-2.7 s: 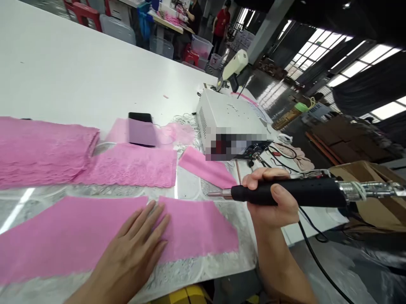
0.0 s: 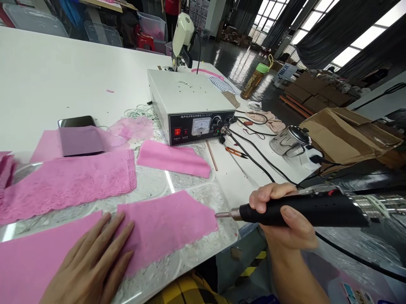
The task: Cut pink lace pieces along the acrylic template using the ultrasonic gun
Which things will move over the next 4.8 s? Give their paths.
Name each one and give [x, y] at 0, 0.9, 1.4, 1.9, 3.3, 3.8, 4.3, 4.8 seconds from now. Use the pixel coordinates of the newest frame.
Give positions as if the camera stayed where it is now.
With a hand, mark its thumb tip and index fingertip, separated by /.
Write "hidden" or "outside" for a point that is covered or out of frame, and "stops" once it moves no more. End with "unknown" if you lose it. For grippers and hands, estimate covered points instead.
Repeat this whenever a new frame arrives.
black ultrasonic gun: [308, 210] [280, 205] [264, 195] [254, 197] [223, 190] [196, 197] [183, 195] [174, 211]
left hand: [125, 259]/[136, 228] [127, 257]/[137, 228] [126, 256]/[135, 226] [123, 255]/[132, 229] [122, 259]/[132, 235] [119, 271]/[126, 242] [122, 273]/[127, 244] [114, 298]/[121, 268]
right hand: [286, 208]/[277, 199] [259, 201]/[253, 192] [244, 193]/[238, 182] [238, 190]/[234, 181] [204, 188]/[200, 180] [180, 193]/[176, 182] [168, 194]/[162, 186] [161, 204]/[155, 193]

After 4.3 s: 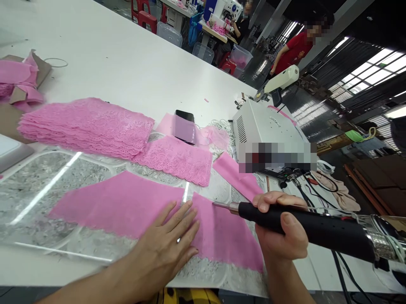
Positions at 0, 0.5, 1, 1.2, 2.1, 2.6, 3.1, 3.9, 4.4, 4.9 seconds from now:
black ultrasonic gun: [314, 227] [314, 239] [284, 239] [282, 237] [283, 250] [282, 252] [295, 255] [269, 250] [274, 263] [272, 260]
left hand: [197, 244]/[202, 223] [192, 260]/[198, 240] [180, 288]/[188, 260] [179, 286]/[188, 260] [178, 284]/[187, 260] [176, 288]/[186, 266] [157, 285]/[167, 268] [155, 289]/[166, 270] stops
right hand: [283, 214]/[281, 205] [287, 221]/[283, 209] [258, 221]/[254, 209] [256, 222]/[253, 211] [262, 238]/[255, 223] [260, 240]/[252, 226] [264, 238]/[259, 223] [244, 229]/[242, 215] [246, 244]/[240, 227] [238, 243]/[234, 230]

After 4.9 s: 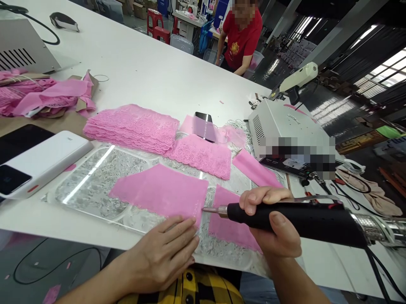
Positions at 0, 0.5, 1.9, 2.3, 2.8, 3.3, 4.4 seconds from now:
black ultrasonic gun: [304, 222] outside outside stops
lined pink lace panel: [162, 191] [162, 191] [162, 191] [161, 184] [160, 176] [158, 168] hidden
lined pink lace panel: [232, 225] [232, 225] [176, 198] [169, 200] [163, 200] [159, 161] [120, 123]
left hand: [194, 257]/[201, 243] [202, 266]/[222, 263] [151, 173]/[144, 176] [117, 189]/[122, 187] [110, 202]/[121, 192] [117, 125]/[116, 130] [173, 158]/[169, 159]
right hand: [271, 212]/[267, 202] outside/[400, 230] [246, 263]/[241, 252] [191, 236]/[187, 225] [192, 229]/[184, 230] [199, 145]/[203, 155] [193, 161]/[191, 165]

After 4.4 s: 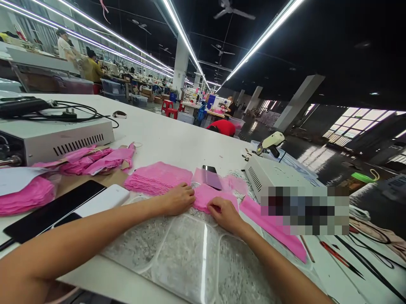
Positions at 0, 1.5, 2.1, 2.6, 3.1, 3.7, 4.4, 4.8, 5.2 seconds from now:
sheer pink lace piece: [214, 196] [215, 206] [186, 250] [193, 242] stops
sheer pink lace piece: hidden hidden hidden [211, 198] [209, 199] [215, 195] [240, 191] [273, 259] [275, 278]
left hand: [193, 205]/[189, 206] [181, 207]/[186, 209] [171, 215]/[171, 219] [189, 205]/[184, 207] [189, 202]/[186, 205] [197, 193]/[197, 196] [243, 204]/[232, 199] [248, 259]/[246, 260] [249, 284]/[259, 266]
right hand: [210, 207]/[208, 212] [212, 222]/[209, 219] [211, 221]/[204, 219] [207, 206]/[207, 215] [208, 205]/[211, 214] [204, 206]/[204, 199] [250, 179]/[248, 174] [318, 274]/[307, 260] [324, 303]/[313, 291]

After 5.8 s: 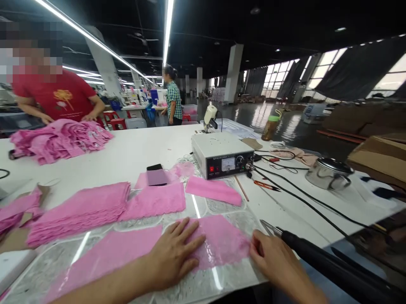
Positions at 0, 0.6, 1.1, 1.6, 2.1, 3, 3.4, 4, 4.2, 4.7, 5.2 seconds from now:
sheer pink lace piece: [217, 241] [218, 234] [201, 249] [201, 249] [201, 249] [201, 249] [201, 249] [201, 249] hidden hidden hidden
plain pink lining piece: hidden hidden [217, 192] [212, 191] [211, 189] [208, 190] [204, 204] [213, 238] [212, 240] stops
left hand: [195, 261]/[205, 236] [197, 248]/[201, 232] [202, 195]/[202, 189] [201, 196]/[202, 190] [201, 195]/[202, 188] [200, 193]/[200, 188] [190, 201]/[187, 200] [191, 248]/[189, 258] [188, 232]/[189, 236] [184, 231]/[184, 234] [178, 225]/[178, 229]
right hand: [254, 243]/[256, 250] [254, 241]/[255, 249] [238, 207]/[240, 213] [224, 197]/[222, 200] [221, 197]/[218, 198] [210, 202]/[213, 197] [224, 208]/[216, 206] [245, 229]/[230, 231] [250, 238]/[235, 240] stops

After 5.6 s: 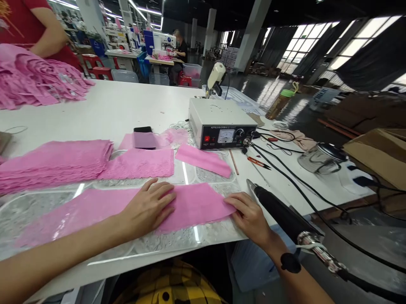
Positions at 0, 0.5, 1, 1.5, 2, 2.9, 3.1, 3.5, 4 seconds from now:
plain pink lining piece: [193, 205] [181, 197] [182, 198] [192, 209] [148, 190] [89, 223] stops
plain pink lining piece: [193, 209] [181, 200] [183, 201] [212, 211] [172, 219] stops
left hand: [173, 205]/[178, 199] [227, 218]/[220, 209] [226, 208]/[224, 212] [217, 191]/[212, 195] [129, 162]/[123, 167] [21, 222]/[28, 229] [19, 233]/[20, 244] [24, 237]/[22, 245] [24, 231]/[36, 229]
right hand: [234, 205]/[222, 202] [233, 202]/[225, 201] [234, 200]/[227, 201] [239, 207]/[230, 207] [171, 210]/[171, 199] [145, 196]/[148, 200] [142, 193]/[141, 192] [143, 232]/[137, 238] [128, 241]/[124, 248]

